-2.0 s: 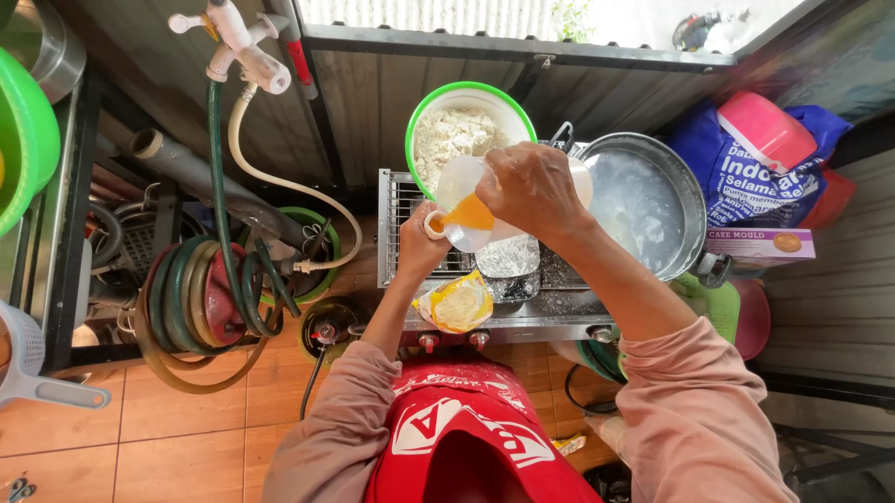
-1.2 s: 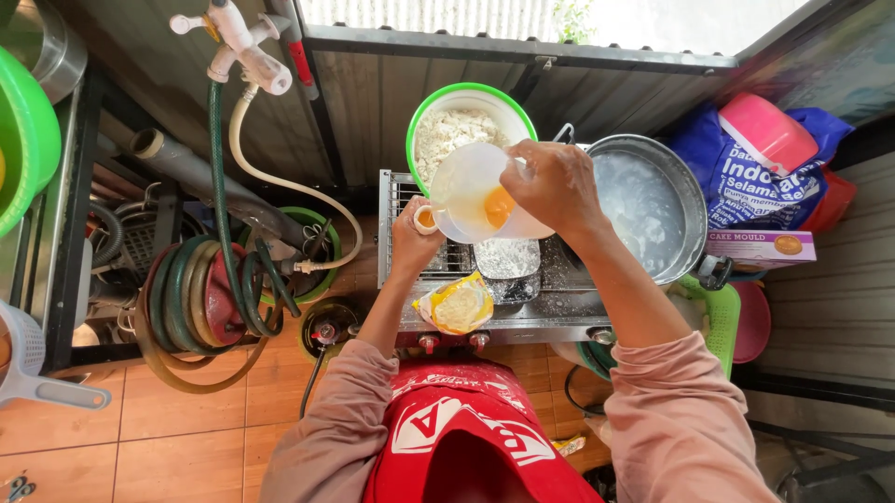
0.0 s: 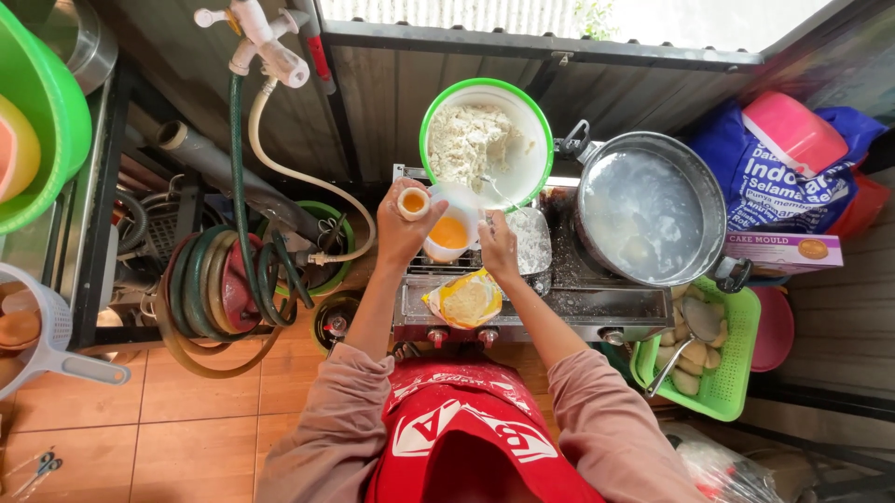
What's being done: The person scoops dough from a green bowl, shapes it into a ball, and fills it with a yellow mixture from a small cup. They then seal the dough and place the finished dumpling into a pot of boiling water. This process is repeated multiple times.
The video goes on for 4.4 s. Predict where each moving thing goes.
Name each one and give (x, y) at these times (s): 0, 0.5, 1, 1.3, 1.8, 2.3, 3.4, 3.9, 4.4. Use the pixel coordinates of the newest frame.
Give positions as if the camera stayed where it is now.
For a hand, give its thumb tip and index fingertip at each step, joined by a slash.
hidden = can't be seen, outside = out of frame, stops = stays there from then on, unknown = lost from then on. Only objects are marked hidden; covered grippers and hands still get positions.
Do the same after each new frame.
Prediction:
filled dough dumpling: (413, 203) (453, 211) (481, 212) (490, 212) (512, 208) (535, 212) (564, 221) (604, 219) (627, 210)
left hand: (447, 202)/(427, 197) (485, 213)/(466, 202) (514, 218)/(490, 182) (524, 221)/(508, 183) (548, 222)/(531, 180) (572, 228)/(547, 166) (593, 230)/(576, 175) (636, 236)/(620, 168) (642, 225)/(636, 170)
right hand: (480, 223)/(479, 217) (488, 205)/(498, 193) (482, 227)/(491, 201) (500, 219)/(505, 206) (518, 218)/(530, 193) (526, 211)/(533, 201) (568, 222)/(573, 211) (591, 221)/(611, 194) (639, 221)/(608, 225)

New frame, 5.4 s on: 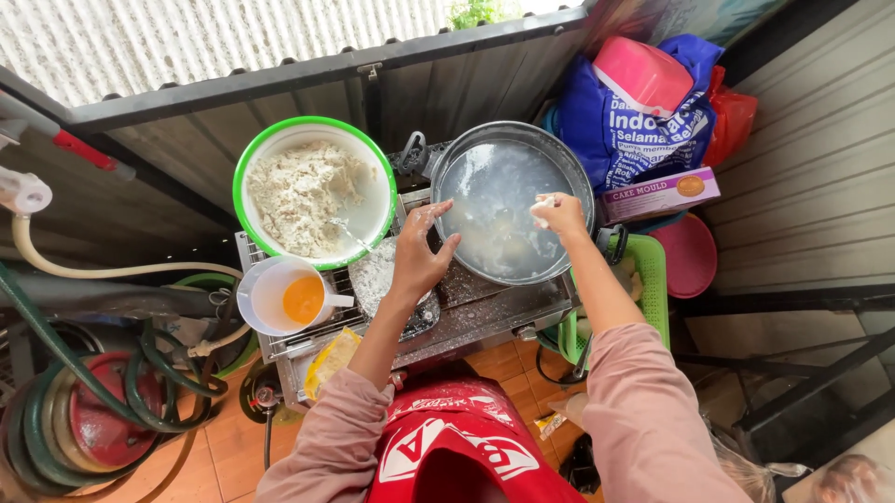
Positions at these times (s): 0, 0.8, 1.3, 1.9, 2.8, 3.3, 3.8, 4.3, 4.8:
metal spoon: (351, 233) (351, 233) (344, 230) (345, 175) (354, 191) (346, 187) (355, 183) (359, 208) (402, 278)
plain dough ball: hidden hidden hidden hidden hidden hidden hidden (337, 207) (377, 272)
left hand: (460, 237)/(451, 202) (431, 239)/(427, 212) (245, 245)/(233, 223) (243, 247)/(233, 222) (247, 241)/(243, 220) (246, 239)/(244, 220) (242, 238)/(243, 220) (242, 248)/(225, 217) (401, 319)/(375, 269)
right hand: (529, 212)/(536, 198) (533, 182)/(536, 170) (357, 240)/(353, 228) (363, 194)/(362, 195) (369, 199)/(367, 203) (358, 194)/(361, 196) (374, 192)/(374, 193) (383, 224)/(379, 223) (416, 292)/(417, 289)

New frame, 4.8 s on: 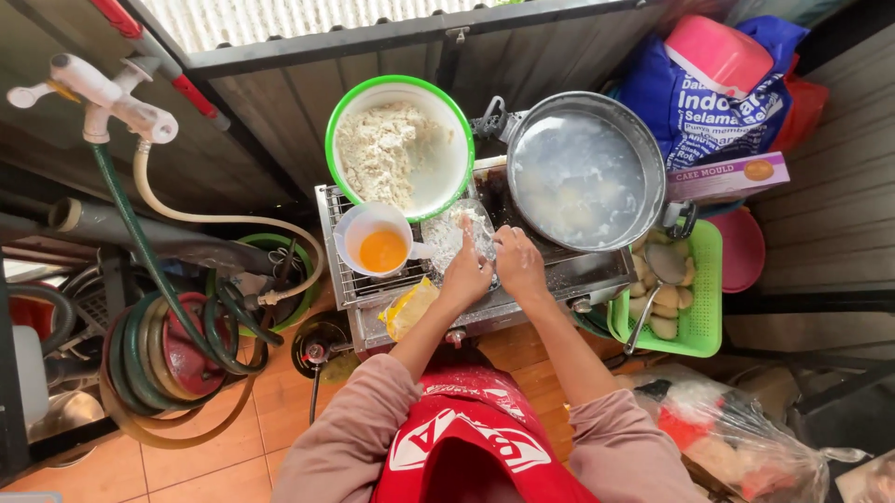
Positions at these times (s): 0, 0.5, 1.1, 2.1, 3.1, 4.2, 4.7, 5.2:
metal spoon: (482, 232) (488, 249) (485, 246) (491, 241) (472, 210) (428, 170) (428, 187) (432, 190)
plain dough ball: (466, 221) (467, 231) (464, 234) (472, 239) hidden (451, 244) stops
left hand: (491, 264)/(466, 217) (486, 279)/(464, 231) (475, 282)/(456, 239) (479, 267)/(460, 222) (450, 264)/(453, 218) (369, 232)/(360, 203) (373, 238)/(363, 212) (393, 246)/(386, 218)
right hand: (498, 245)/(498, 242) (495, 259)/(495, 255) (496, 257)/(495, 254) (504, 245)/(505, 244) (498, 222)/(496, 219) (456, 182)/(452, 180) (453, 204)/(447, 195) (508, 295)/(492, 273)

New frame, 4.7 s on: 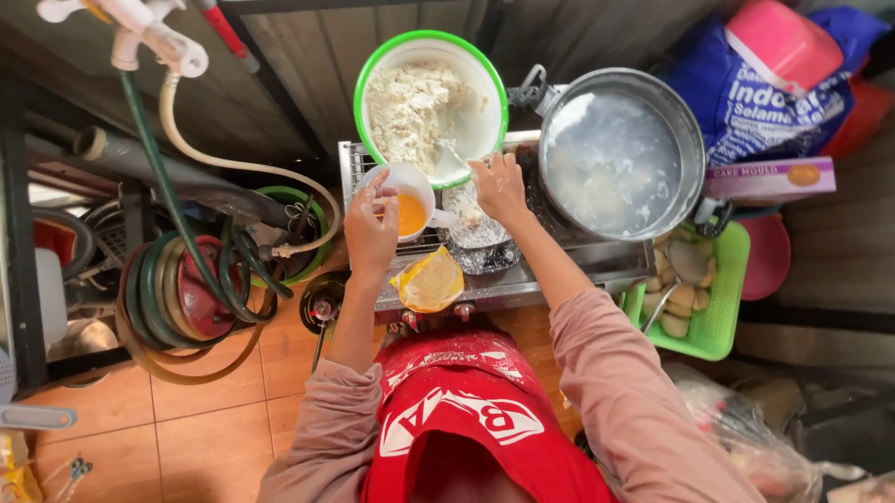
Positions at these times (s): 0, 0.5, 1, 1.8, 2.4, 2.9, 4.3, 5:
plain dough ball: (468, 217) (468, 217) (468, 217) (468, 217) (468, 217) hidden (479, 204) (483, 201)
left hand: (395, 199)/(387, 170) (414, 210)/(410, 179) (415, 216)/(411, 186) (398, 205)/(393, 174) (379, 216)/(375, 188) (382, 209)/(380, 182) (397, 201)/(393, 176) (398, 199)/(395, 173)
right hand: (478, 175)/(473, 165) (522, 275)/(509, 251) (522, 290)/(498, 258) (464, 256)/(464, 246) (418, 285)/(422, 281) (454, 242)/(451, 232) (481, 211)/(477, 193) (473, 226)/(469, 197)

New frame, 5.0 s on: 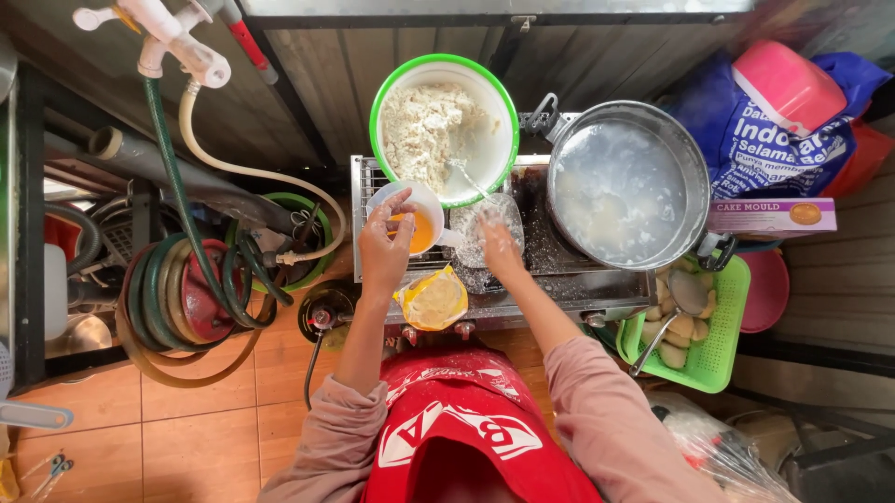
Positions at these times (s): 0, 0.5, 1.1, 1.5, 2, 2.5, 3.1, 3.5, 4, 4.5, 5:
plain dough ball: (488, 219) (484, 233) (506, 233) (507, 232) (518, 227) (507, 237) (511, 218) (506, 234) (509, 225) (486, 219) (498, 225)
left hand: (407, 215)/(405, 191) (413, 212)/(411, 188) (428, 215)/(431, 186) (437, 220)/(439, 192) (444, 224)/(447, 196) (449, 227)/(452, 198) (452, 230)/(455, 203) (452, 229)/(456, 201) (454, 225)/(457, 199) (478, 183)/(493, 177) (458, 178)/(496, 175)
right hand: (477, 243)/(475, 215) (479, 244)/(473, 232) (521, 209)/(507, 218) (518, 202)/(513, 222) (536, 196)/(511, 211) (516, 200)/(507, 224) (519, 198)/(506, 201) (512, 206)/(503, 222) (540, 193)/(502, 207) (539, 182)/(504, 179) (471, 215)/(465, 177)

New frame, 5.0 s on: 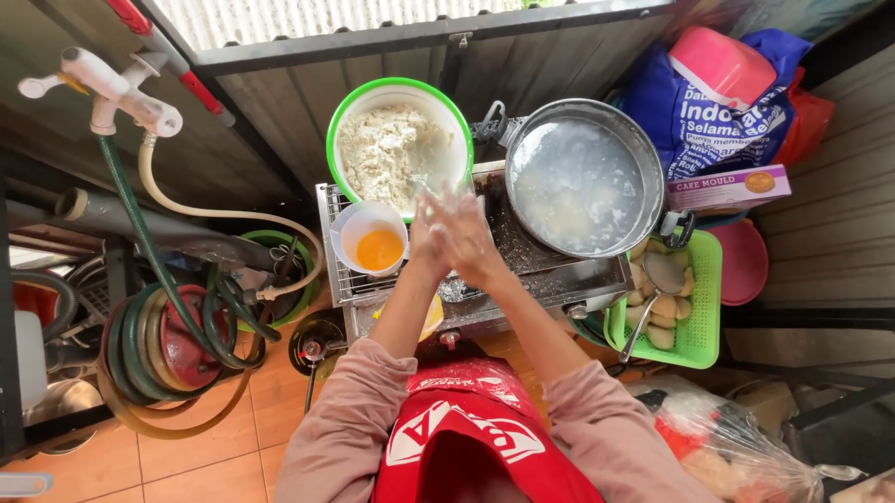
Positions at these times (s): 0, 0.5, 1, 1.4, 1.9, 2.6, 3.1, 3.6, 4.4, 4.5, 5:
plain dough ball: (459, 232) (472, 237) (475, 237) (470, 232) (466, 224) (433, 242) (405, 258) (399, 254) (412, 248) (412, 247) (422, 238)
left hand: (418, 194)/(456, 186) (471, 197)/(474, 189) (443, 209)/(460, 200) (437, 212)/(452, 203) (438, 211)/(438, 210) (425, 205)/(450, 200) (384, 211)/(410, 217) (384, 217)/(401, 209) (406, 228)/(422, 211) (403, 224)/(422, 208) (407, 214)/(430, 202)
right hand: (430, 227)/(420, 191) (497, 203)/(478, 205) (479, 201)/(472, 227) (491, 190)/(462, 217) (476, 189)/(457, 212) (404, 259)/(394, 209) (439, 273)/(438, 269) (396, 314)/(397, 307) (402, 317)/(404, 307) (402, 316)/(412, 309) (452, 228)/(448, 217)

